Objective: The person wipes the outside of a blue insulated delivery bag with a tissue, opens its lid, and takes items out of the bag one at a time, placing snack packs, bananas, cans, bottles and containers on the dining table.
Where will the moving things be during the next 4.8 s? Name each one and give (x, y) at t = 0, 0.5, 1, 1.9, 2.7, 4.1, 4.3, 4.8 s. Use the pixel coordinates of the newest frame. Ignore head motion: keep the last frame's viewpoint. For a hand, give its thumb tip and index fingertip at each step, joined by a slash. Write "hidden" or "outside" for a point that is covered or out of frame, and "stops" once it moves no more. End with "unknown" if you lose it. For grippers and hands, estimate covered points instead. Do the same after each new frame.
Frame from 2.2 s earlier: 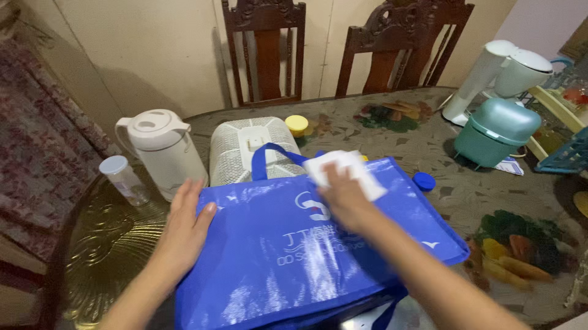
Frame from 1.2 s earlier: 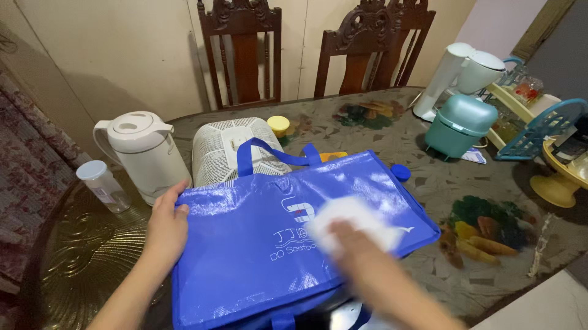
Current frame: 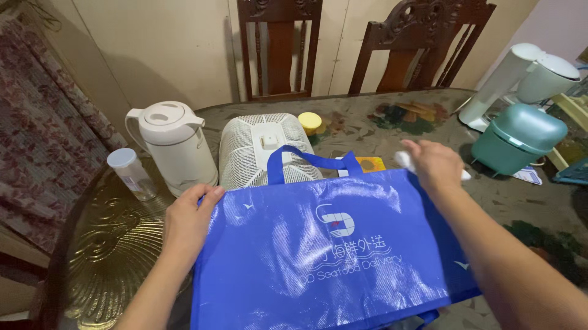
white tissue: (409, 162) (308, 205) (335, 266) (467, 231) (448, 296) outside outside (110, 319)
blue insulated delivery bag: (335, 249) (339, 255) (345, 254) (320, 254) (330, 260) stops
left hand: (220, 191)/(217, 195) (224, 187)/(221, 200) (227, 189)/(224, 196) outside/(336, 273) (358, 302)/(343, 291) outside outside/(304, 328) outside/(74, 307)
right hand: (400, 145)/(414, 159) (289, 218)/(286, 186) (328, 302)/(310, 261) (463, 244)/(462, 216) (421, 300)/(441, 275) outside/(355, 307) outside outside/(252, 293)

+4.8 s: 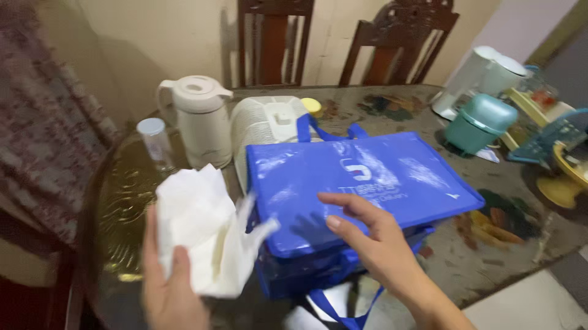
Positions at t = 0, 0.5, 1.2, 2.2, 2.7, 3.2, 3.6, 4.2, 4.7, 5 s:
white tissue: (207, 229) (267, 216) (271, 271) outside (421, 233) (349, 277) (450, 227) (453, 197) (400, 213) (403, 184)
blue insulated delivery bag: (354, 200) (354, 201) (354, 205) (351, 201) (384, 208) (366, 198) (366, 198) (370, 173) (348, 173) (345, 177)
left hand: (197, 256)/(176, 221) (276, 227)/(281, 214) (278, 287)/(274, 279) (364, 299)/(346, 284) (415, 136)/(403, 130) (402, 213)/(380, 154) (448, 183)/(450, 174) (467, 185)/(483, 177) (430, 200)/(429, 194) (426, 202)/(430, 197)
right hand: (333, 222)/(322, 202) (291, 234)/(292, 202) (295, 233)/(294, 202) outside (406, 249)/(402, 241) (364, 275)/(362, 265) (448, 230)/(444, 221) (457, 210)/(443, 211) (412, 229)/(399, 223) (406, 187)/(392, 187)

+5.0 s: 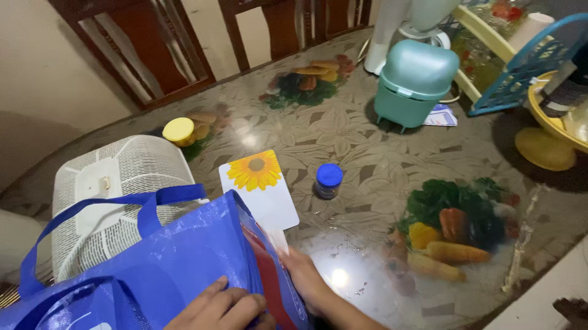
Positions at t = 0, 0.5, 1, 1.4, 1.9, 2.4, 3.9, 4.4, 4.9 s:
white tissue: (278, 244) (264, 233) (256, 208) (315, 289) (282, 179) (184, 200) outside outside (131, 226)
blue insulated delivery bag: (165, 280) (158, 285) (159, 282) (146, 299) outside (162, 319) outside outside hidden
left hand: (261, 320)/(265, 311) (270, 318)/(267, 306) outside/(279, 310) outside/(280, 307) outside/(172, 291) (54, 262)/(39, 258) outside outside outside
right hand: (279, 252)/(265, 252) (271, 251)/(259, 251) (267, 244)/(251, 241) (331, 326)/(318, 302) (287, 187)/(281, 189) (188, 204)/(201, 198) outside outside (140, 229)/(126, 220)

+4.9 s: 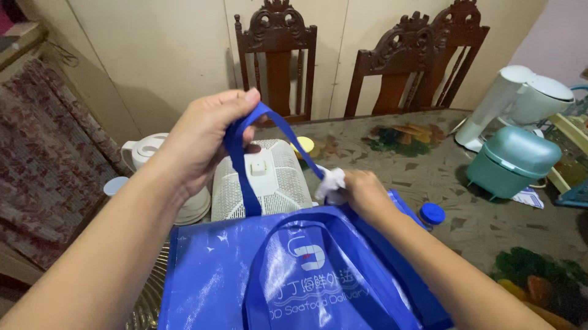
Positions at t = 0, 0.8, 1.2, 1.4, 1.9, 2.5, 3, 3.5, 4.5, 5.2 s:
white tissue: (331, 185) outside (289, 280) (253, 275) (278, 230) (305, 216) (250, 319) (392, 260) outside (417, 277)
blue insulated delivery bag: (299, 270) (305, 276) (304, 286) (304, 286) (295, 291) (305, 288) (306, 274) (299, 278) (307, 284) (296, 292)
left hand: (251, 89)/(254, 114) (242, 124)/(203, 97) (264, 253)/(248, 204) outside/(247, 281) outside (194, 260)/(180, 238) (189, 263)/(191, 239) (189, 266)/(186, 244) outside/(238, 309) outside/(235, 320)
right hand: (335, 189)/(330, 180) outside (291, 284)/(297, 241) (262, 280)/(271, 237) (287, 240)/(277, 220) (301, 237)/(317, 201) outside/(250, 303) (411, 281)/(390, 248) outside (440, 315)/(417, 273)

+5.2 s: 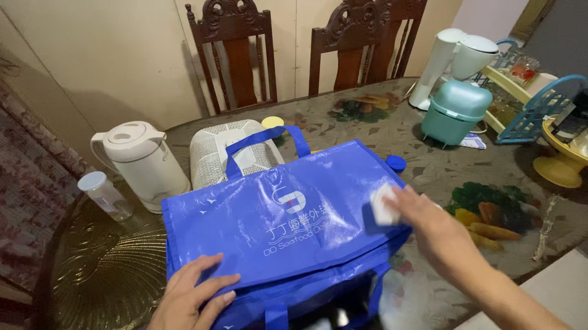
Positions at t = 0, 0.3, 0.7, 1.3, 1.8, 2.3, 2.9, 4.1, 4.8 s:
white tissue: (385, 204) (333, 224) (230, 258) (170, 198) (231, 195) (206, 246) (336, 207) (396, 208) (336, 246)
blue insulated delivery bag: (285, 229) (290, 234) (299, 230) (305, 226) (302, 228) (300, 230) (291, 234) (301, 232) (306, 223)
left hand: (231, 295)/(235, 272) (224, 284)/(186, 240) (217, 292)/(171, 248) (210, 285)/(179, 240) (194, 232)/(182, 208) (180, 228)/(179, 211) (180, 227)/(175, 211) (212, 244)/(207, 222) (308, 254)/(302, 249)
right hand: (407, 231)/(384, 200) (357, 233)/(338, 221) (264, 267)/(231, 258) (186, 213)/(160, 194) (255, 196)/(228, 182) (235, 260)/(201, 242) (362, 220)/(324, 200) (427, 216)/(390, 202) (361, 251)/(344, 232)

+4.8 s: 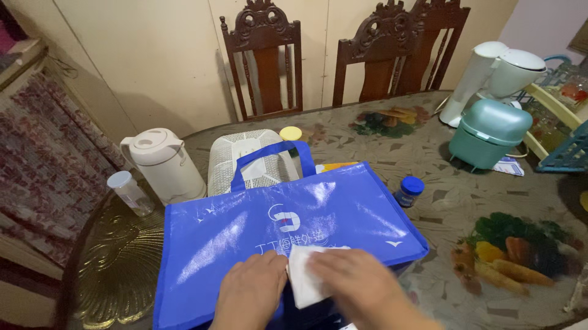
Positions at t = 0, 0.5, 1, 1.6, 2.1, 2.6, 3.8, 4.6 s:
white tissue: (309, 273) (367, 261) (332, 277) (260, 320) (168, 318) (172, 263) (294, 182) (385, 188)
blue insulated delivery bag: (289, 243) (279, 245) (287, 243) (281, 243) (280, 250) (283, 244) (292, 240) (297, 244)
left hand: (288, 274)/(283, 268) (293, 275)/(281, 272) (300, 294)/(293, 271) (231, 327)/(245, 297) (152, 321)/(150, 305) (163, 254)/(169, 250) (224, 219)/(222, 194) (232, 211)/(224, 192)
right hand: (335, 281)/(319, 260) (391, 266)/(368, 247) (358, 284)/(349, 257) (283, 310)/(259, 279) (185, 327)/(174, 307) (195, 328)/(187, 320) (306, 186)/(303, 183) (397, 193)/(391, 185)

